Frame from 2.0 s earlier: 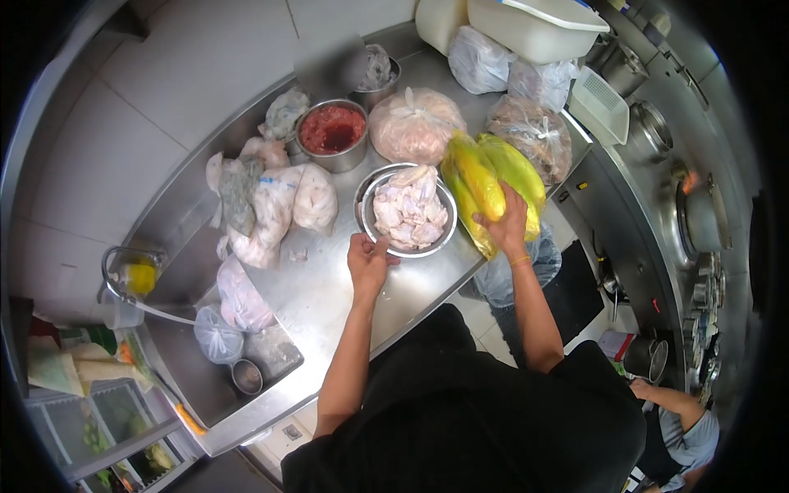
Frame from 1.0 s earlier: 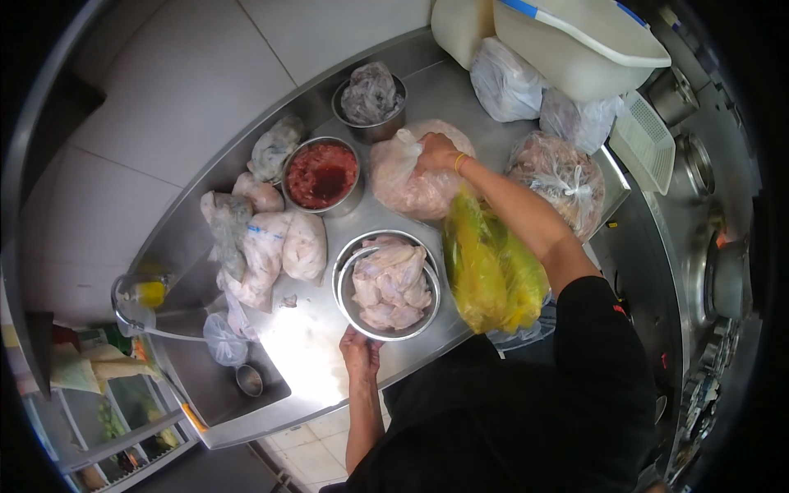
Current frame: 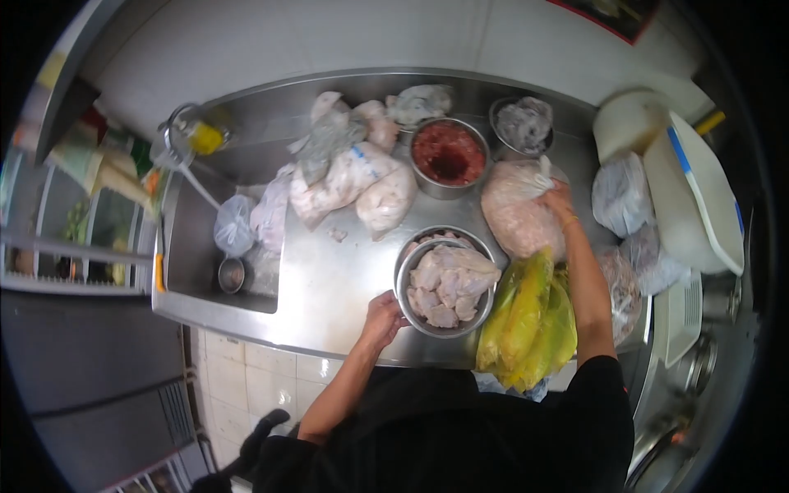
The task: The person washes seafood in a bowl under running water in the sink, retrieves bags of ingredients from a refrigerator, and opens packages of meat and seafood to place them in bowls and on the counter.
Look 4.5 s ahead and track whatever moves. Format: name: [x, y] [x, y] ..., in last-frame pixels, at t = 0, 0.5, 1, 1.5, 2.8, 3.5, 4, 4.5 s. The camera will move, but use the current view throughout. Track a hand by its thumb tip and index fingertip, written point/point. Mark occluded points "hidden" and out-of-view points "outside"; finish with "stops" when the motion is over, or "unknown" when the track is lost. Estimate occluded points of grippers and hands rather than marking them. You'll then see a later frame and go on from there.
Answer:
steel pot stacked with a bowl of chicken wings: [446, 283] [452, 277] [499, 227] stops
clear bag of pink meat: [524, 207] [542, 205] [565, 204] stops
small pale scrap: [338, 234] [338, 234] [338, 234] [338, 234] [292, 277] [372, 303] [414, 407] hidden
left hand: [407, 300]/[412, 294] [412, 293]/[412, 293] [467, 244]/[461, 245] [334, 317]/[341, 314] [234, 381]/[239, 381] [179, 299]/[171, 297] [202, 303]/[206, 302] [246, 317]/[249, 311]
right hand: [536, 198]/[536, 182] [558, 191]/[564, 176] [559, 282]/[567, 271] [437, 299]/[441, 287] [281, 279]/[278, 273] [359, 308]/[362, 298] [421, 410]/[423, 408] [472, 441]/[477, 440]

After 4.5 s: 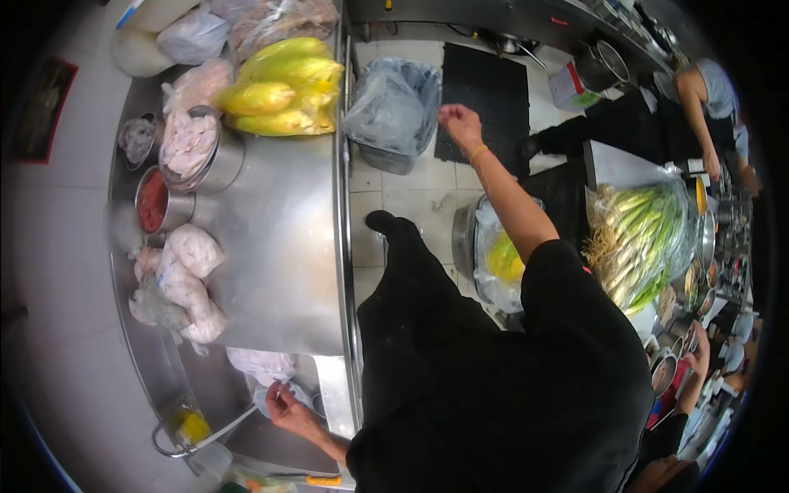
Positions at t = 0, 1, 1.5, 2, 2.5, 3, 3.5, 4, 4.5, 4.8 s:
left hand: [280, 387]/[278, 384] [320, 338]/[310, 330] [323, 338]/[313, 333] [330, 338]/[320, 333] [327, 337]/[318, 332] [337, 296]/[328, 293] [324, 225]/[326, 235] [316, 229]/[315, 239] [313, 230]/[314, 241] [311, 237]/[314, 247]
right hand: [440, 117]/[442, 114] [461, 238]/[465, 238] [457, 256]/[462, 257] [465, 259]/[470, 257] [458, 258]/[458, 258] [431, 218]/[434, 221] [334, 129]/[336, 127] [238, 56]/[231, 59] [325, 61]/[322, 64] [454, 100]/[454, 102]

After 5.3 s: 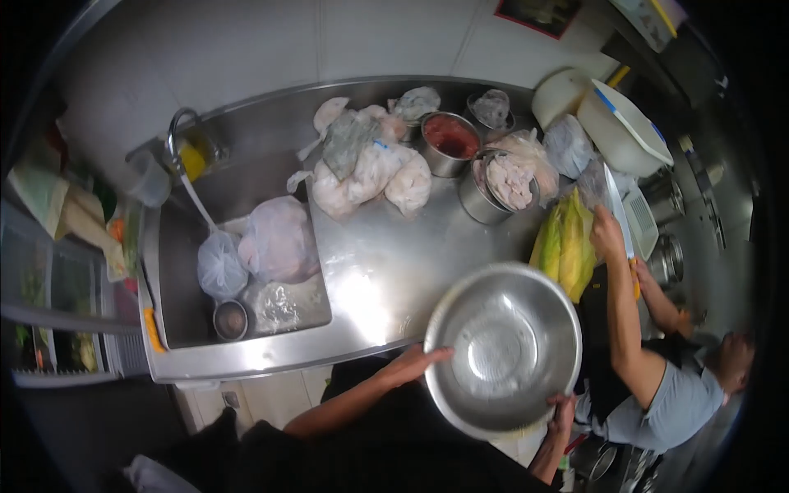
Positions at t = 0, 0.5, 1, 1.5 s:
large empty steel basin: [503, 350] [374, 281] [381, 278] [381, 278]
small bag of grey seafood: [348, 142] [348, 142] [349, 147] [295, 198]
left hand: [447, 347]/[442, 351] [328, 336]/[328, 319] [319, 350]/[313, 349] [280, 415]/[280, 409]
right hand: [555, 399]/[555, 395] [435, 242]/[451, 216] [368, 138]/[360, 118] [316, 157]/[320, 141]

